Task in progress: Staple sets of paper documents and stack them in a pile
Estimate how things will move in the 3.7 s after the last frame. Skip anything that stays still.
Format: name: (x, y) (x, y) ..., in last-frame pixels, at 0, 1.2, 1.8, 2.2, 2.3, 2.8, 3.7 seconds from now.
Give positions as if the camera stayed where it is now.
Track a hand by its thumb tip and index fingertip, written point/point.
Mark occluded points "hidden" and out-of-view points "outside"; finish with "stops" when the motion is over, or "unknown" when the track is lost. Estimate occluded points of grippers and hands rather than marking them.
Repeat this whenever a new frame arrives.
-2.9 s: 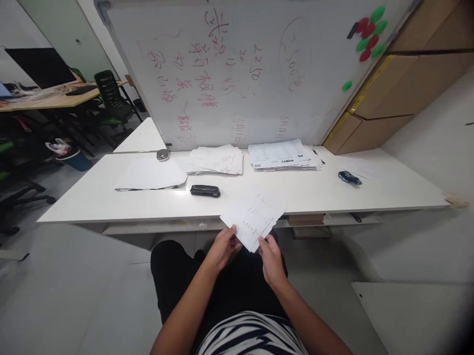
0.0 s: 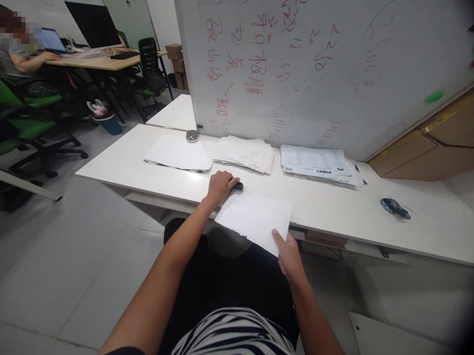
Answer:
set of white paper sheets: (256, 219) (290, 220) (312, 160) stops
right hand: (275, 230)/(273, 224) (311, 236)/(309, 231) (332, 160)/(346, 155) (255, 165)/(260, 156) (250, 168)/(255, 158) (254, 165)/(254, 163) (256, 163)/(251, 163)

